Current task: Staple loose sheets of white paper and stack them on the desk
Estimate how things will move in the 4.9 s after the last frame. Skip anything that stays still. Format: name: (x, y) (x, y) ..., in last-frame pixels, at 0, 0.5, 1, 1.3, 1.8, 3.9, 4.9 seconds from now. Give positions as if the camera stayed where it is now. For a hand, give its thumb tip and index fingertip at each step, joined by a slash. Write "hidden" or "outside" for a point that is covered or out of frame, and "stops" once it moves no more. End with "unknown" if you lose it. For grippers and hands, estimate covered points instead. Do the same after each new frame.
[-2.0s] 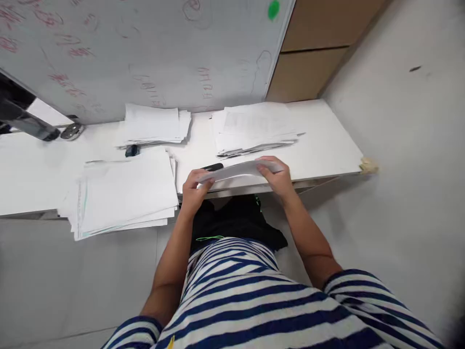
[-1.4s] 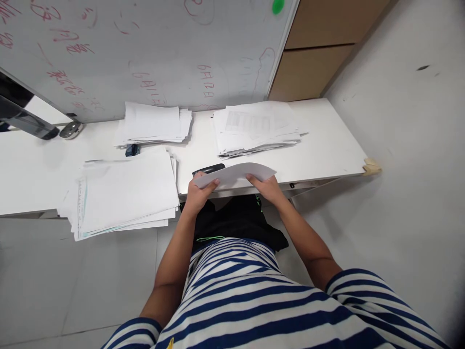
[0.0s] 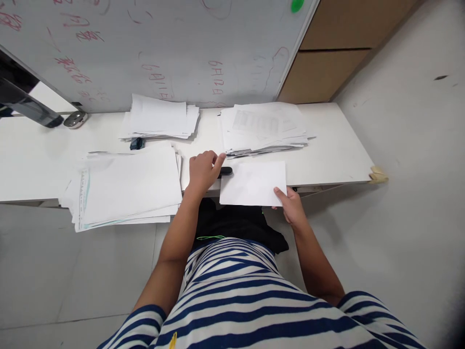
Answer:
set of white paper sheets: (254, 182) (256, 181) (254, 180) (254, 179) (294, 166) hidden (162, 115)
left hand: (224, 155)/(219, 164) (240, 146)/(230, 162) (241, 148)/(231, 162) (232, 139)/(227, 158) (227, 172)/(223, 170) stops
right hand: (275, 188)/(271, 189) (276, 185)/(273, 180) (274, 184)/(272, 179) (274, 184)/(271, 180) (321, 172)/(318, 169) unknown

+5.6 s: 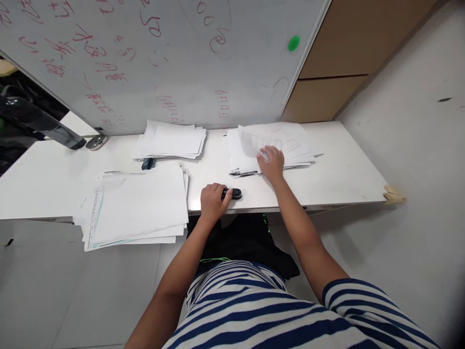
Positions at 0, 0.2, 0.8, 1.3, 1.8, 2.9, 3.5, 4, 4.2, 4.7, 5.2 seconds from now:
black stapler: (227, 194) (225, 193) (223, 194) (215, 191) (208, 200) stops
set of white paper sheets: (265, 141) (268, 139) (272, 137) (260, 151) (264, 174) (261, 189) (256, 198) (257, 193) (252, 185) (243, 190) (247, 191)
left hand: (228, 190)/(225, 191) (228, 190)/(225, 190) (227, 189)/(224, 189) (224, 189)/(214, 180) (226, 188)/(224, 187) (235, 191)/(234, 193) (237, 194)/(224, 176) (230, 192)/(226, 187) (232, 193)/(228, 189) (230, 196)/(226, 190) (229, 196)/(229, 197)
right hand: (258, 155)/(257, 151) (262, 154)/(258, 151) (269, 150)/(271, 158) (271, 167)/(277, 175) (312, 182)/(304, 183) (267, 179)/(265, 174) (263, 189)/(265, 189) (290, 189)/(307, 164) (269, 191)/(272, 181) (257, 195)/(259, 191) (256, 197)/(259, 194)

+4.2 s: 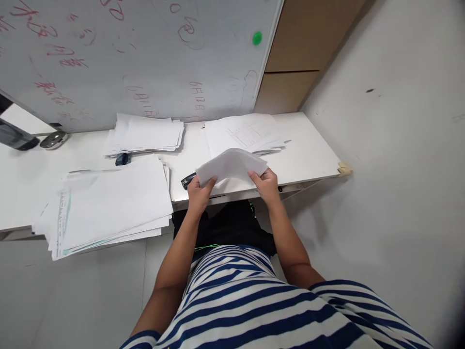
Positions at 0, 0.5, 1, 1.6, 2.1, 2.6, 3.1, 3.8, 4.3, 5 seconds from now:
black stapler: (191, 179) (191, 179) (191, 179) (199, 175) (200, 178) (201, 175) (199, 175) (198, 169) (198, 178) (201, 173)
set of white paper sheets: (232, 166) (227, 172) (231, 174) (245, 192) (235, 193) (232, 187) (232, 187) (235, 185) (235, 187) (266, 176)
left hand: (215, 178)/(211, 176) (214, 182)/(209, 177) (213, 182)/(213, 184) (205, 179)/(199, 173) (206, 183)/(202, 176) (208, 155)/(203, 168) (214, 162)/(209, 172) (201, 161)/(203, 169) (213, 182)/(210, 176) (210, 179)/(210, 172)
right hand: (249, 173)/(251, 165) (239, 178)/(240, 177) (238, 181)/(240, 179) (255, 200)/(257, 198) (248, 196)/(248, 194) (252, 179)/(249, 178) (249, 172)/(261, 177) (249, 169)/(258, 173) (249, 170)/(254, 174) (276, 164)/(270, 161)

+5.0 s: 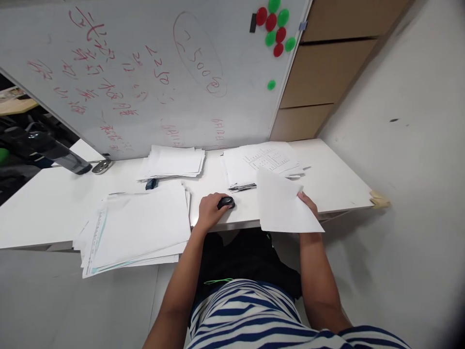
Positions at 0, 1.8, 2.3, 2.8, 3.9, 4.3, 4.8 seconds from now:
set of white paper sheets: (286, 204) (185, 154) (181, 161) stops
right hand: (297, 193)/(289, 189) (198, 146)/(199, 144) (238, 168)/(236, 159) (269, 176)/(262, 169) (272, 173)/(270, 164) (272, 170)/(271, 168) (270, 170)/(275, 179)

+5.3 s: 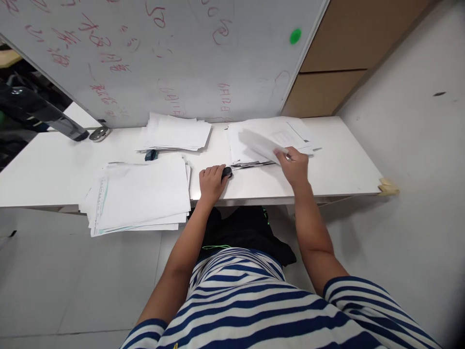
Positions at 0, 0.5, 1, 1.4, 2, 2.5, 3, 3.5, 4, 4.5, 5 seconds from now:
black stapler: (221, 174) (208, 183) hidden hidden hidden hidden (216, 179) (220, 180) (220, 181) (220, 182) (224, 178)
set of white paper sheets: (267, 145) (268, 184) (245, 160) (237, 165) (236, 178) (235, 179) (265, 178) (266, 191) (268, 189) (257, 191) (258, 188)
left hand: (227, 175)/(224, 165) (239, 180)/(234, 182) (223, 178)/(219, 179) (214, 178)/(192, 158) (217, 187)/(215, 185) (220, 189)/(218, 189) (221, 181)/(212, 170) (222, 183)/(215, 178) (223, 184)/(217, 177) (224, 186)/(218, 177) (232, 155)/(226, 167)
right hand: (275, 149)/(279, 157) (291, 156)/(298, 162) (272, 175)/(273, 171) (268, 172)/(270, 175) (258, 167)/(255, 166) (259, 174)/(259, 171) (286, 190)/(285, 191) (290, 199)/(289, 195) (292, 195)/(290, 192) (280, 195)/(278, 192) (282, 177)/(279, 178)

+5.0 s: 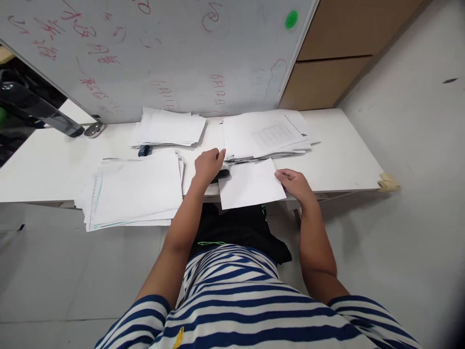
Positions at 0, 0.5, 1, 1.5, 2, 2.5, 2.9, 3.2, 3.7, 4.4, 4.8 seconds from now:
set of white paper sheets: (251, 184) (252, 184) (252, 183) (256, 182) (264, 170) (264, 169) (201, 139) (179, 126) stops
white sheet with printed table: (270, 133) (270, 133) (270, 133) (270, 133) (270, 133) (270, 133) (270, 133) (270, 133) (270, 133) (286, 127) (285, 130)
left hand: (225, 150)/(219, 163) (233, 157)/(225, 167) (227, 151)/(218, 164) (225, 178)/(218, 173) (223, 177)/(215, 173) stops
right hand: (275, 174)/(274, 174) (274, 177)/(276, 181) (274, 176)/(277, 180) (279, 174)/(280, 176) (289, 169)/(290, 171) (289, 168)/(291, 171) (223, 140)/(229, 145) (190, 119)/(196, 126) (251, 141)/(259, 128) (278, 137)/(296, 126) (271, 140)/(276, 137)

